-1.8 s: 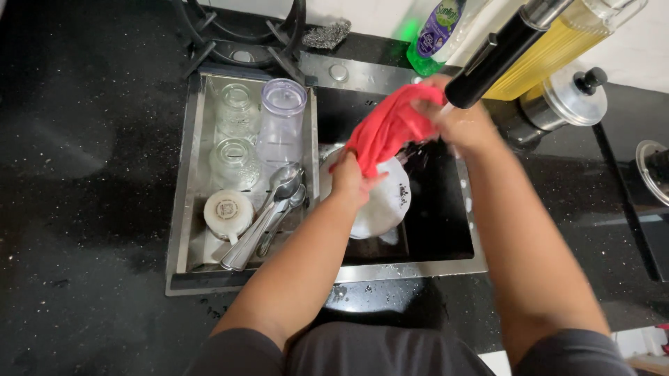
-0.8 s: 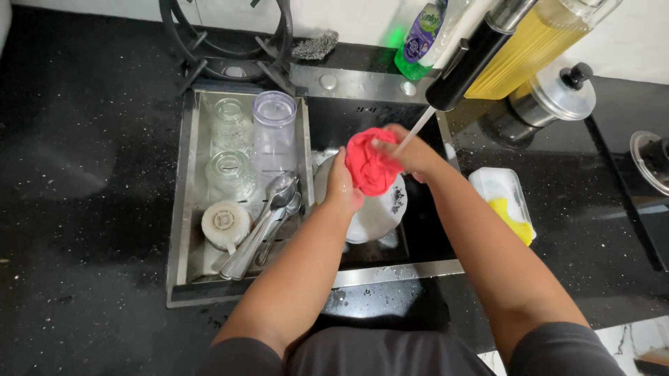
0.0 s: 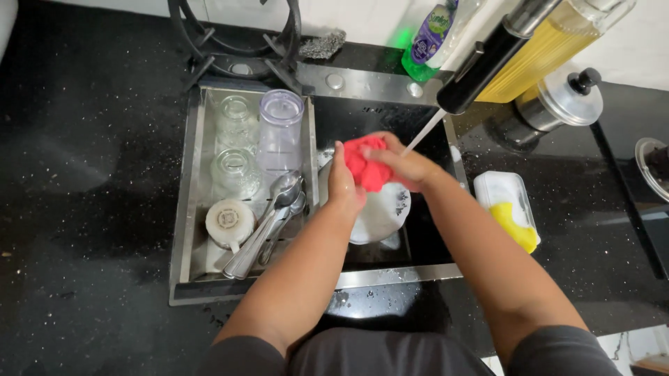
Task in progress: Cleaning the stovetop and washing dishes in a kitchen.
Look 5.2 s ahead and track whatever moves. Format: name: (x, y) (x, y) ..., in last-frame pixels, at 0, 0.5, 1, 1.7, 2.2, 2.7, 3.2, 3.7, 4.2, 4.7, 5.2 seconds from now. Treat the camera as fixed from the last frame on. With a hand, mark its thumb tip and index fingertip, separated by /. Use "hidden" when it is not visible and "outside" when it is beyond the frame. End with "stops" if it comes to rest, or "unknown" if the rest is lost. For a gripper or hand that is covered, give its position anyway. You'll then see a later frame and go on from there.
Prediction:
red cloth: (367, 163) (372, 176) (376, 179) (377, 174) (370, 182) (365, 167) (353, 178) (365, 173) (373, 179) (367, 183) (393, 145)
left hand: (337, 144)/(357, 142) (360, 144)/(382, 146) (353, 150)/(379, 152) (355, 148)/(380, 155) (357, 159)/(370, 158) (340, 147)/(358, 141) (349, 155)/(364, 152) (340, 150)/(353, 147) (403, 184)/(403, 188) (397, 191)/(392, 197) (356, 152)/(392, 165)
right hand: (367, 149)/(363, 140) (363, 157)/(370, 146) (358, 180)/(363, 171) (364, 178)/(367, 173) (363, 141)/(370, 152) (361, 146)/(349, 138) (342, 171)/(340, 149) (354, 160)/(355, 153) (361, 173)/(351, 152) (345, 149)/(359, 167) (390, 107)/(394, 100)

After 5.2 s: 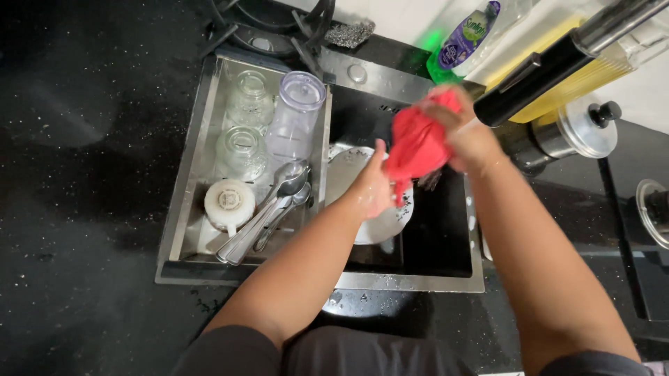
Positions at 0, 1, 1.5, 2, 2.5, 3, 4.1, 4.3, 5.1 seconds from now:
red cloth: (419, 142) (395, 171) (390, 168) (388, 154) (358, 158) (378, 162) (351, 174) (373, 184) (374, 187)
left hand: (379, 143)/(411, 163) (423, 189)/(417, 192) (415, 191)/(412, 179) (368, 135)/(391, 135) (362, 118)/(376, 130) (356, 136)/(382, 136) (365, 145)/(383, 151) (372, 150)/(385, 157) (370, 149)/(388, 155)
right hand: (427, 102)/(431, 96) (372, 173)/(371, 167) (374, 146)/(382, 150) (411, 148)/(409, 137) (355, 166)/(363, 148) (397, 132)/(387, 130) (351, 176)/(349, 164) (376, 144)/(376, 152) (379, 149)/(379, 154)

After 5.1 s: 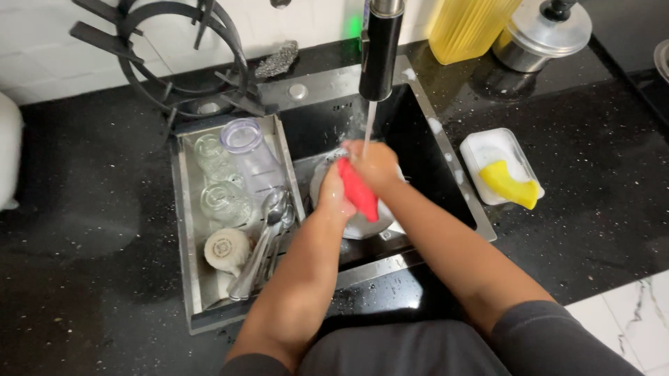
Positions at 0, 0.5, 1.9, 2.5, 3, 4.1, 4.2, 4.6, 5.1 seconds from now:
red cloth: (358, 189) (351, 157) (354, 177) (328, 181) (348, 160) (327, 186) (325, 180) (349, 180) (360, 184)
left hand: (340, 158)/(358, 155) (317, 163)/(331, 154) (335, 155)/(350, 152) (328, 156)/(345, 153) (317, 156)/(335, 148) (327, 159)/(342, 159) (322, 163)/(341, 165) (311, 155)/(324, 146) (361, 176)/(376, 168)
right hand: (342, 157)/(346, 160) (359, 160)/(355, 125) (346, 139)/(356, 155) (305, 205)/(315, 195) (353, 137)/(354, 127) (308, 201)/(316, 189) (310, 186)/(322, 180) (327, 165)/(329, 160) (336, 161)/(328, 153)

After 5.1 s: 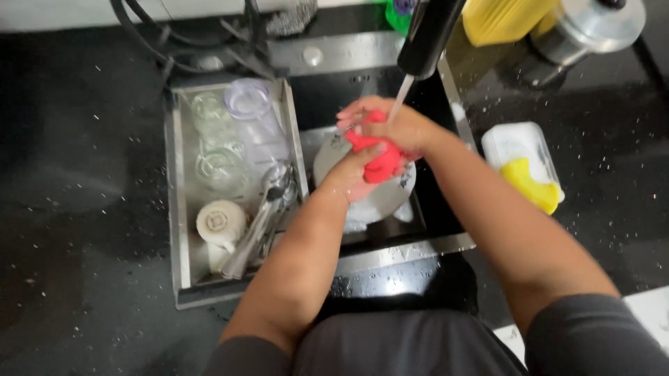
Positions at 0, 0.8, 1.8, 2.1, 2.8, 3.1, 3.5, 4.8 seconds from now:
red cloth: (378, 155) (353, 129) (383, 152) (356, 129) (382, 164) (379, 141) stops
left hand: (381, 146)/(395, 140) (394, 160)/(390, 149) (408, 161)/(401, 158) (397, 157)/(392, 167) (383, 143)/(388, 143) (379, 124)/(386, 119) stops
right hand: (358, 126)/(350, 117) (338, 123)/(347, 131) (341, 130)/(359, 140) (337, 125)/(354, 140) (378, 131)/(375, 129) (388, 120)/(378, 118) (358, 15)/outside (368, 71)/(348, 58)

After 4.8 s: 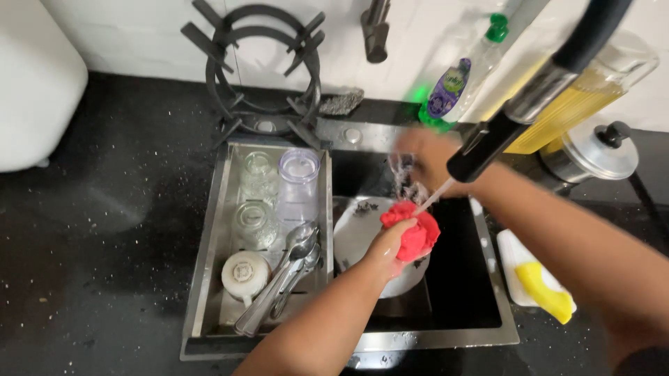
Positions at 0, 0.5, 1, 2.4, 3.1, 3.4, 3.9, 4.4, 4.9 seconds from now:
red cloth: (412, 231) (412, 229) (418, 228) (369, 214) (494, 254) (539, 299) (565, 331) (553, 314) (500, 316)
left hand: (412, 219)/(414, 215) (409, 217)/(416, 215) (429, 225)/(429, 215) (407, 249)/(400, 238) (442, 249)/(447, 208) (392, 238)/(389, 236) (412, 271)/(415, 258) (442, 276)/(451, 252) (447, 292)/(445, 279)

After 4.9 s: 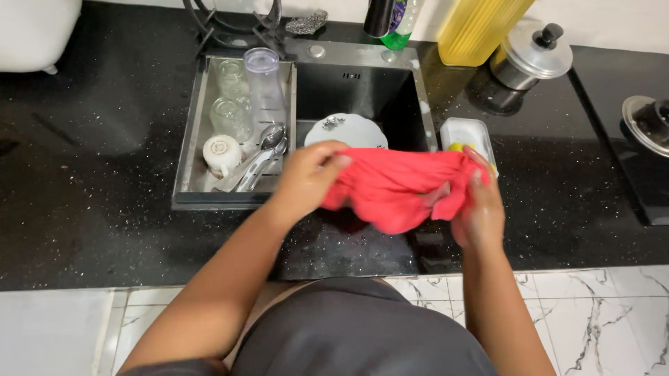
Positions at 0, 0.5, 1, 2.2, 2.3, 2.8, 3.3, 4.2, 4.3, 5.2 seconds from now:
red cloth: (400, 187) (413, 209) (409, 202) (421, 147) (421, 169) (353, 133) (375, 138) (412, 147) (419, 154) (415, 256)
left hand: (349, 164)/(350, 156) (316, 186)/(320, 168) (409, 189)/(424, 171) (410, 153)/(443, 150) (410, 144)/(435, 146) (376, 164)/(369, 169) (358, 150)/(357, 146) (379, 165)/(388, 135) (386, 164)/(395, 149) (379, 249)/(376, 215)
right hand: (474, 171)/(463, 152) (570, 194)/(562, 182) (368, 255)/(370, 194) (485, 135)/(425, 66) (503, 143)/(480, 116) (339, 96)/(329, 99) (331, 103)/(328, 106) (450, 119)/(452, 112) (444, 143)/(449, 128) (479, 235)/(489, 219)

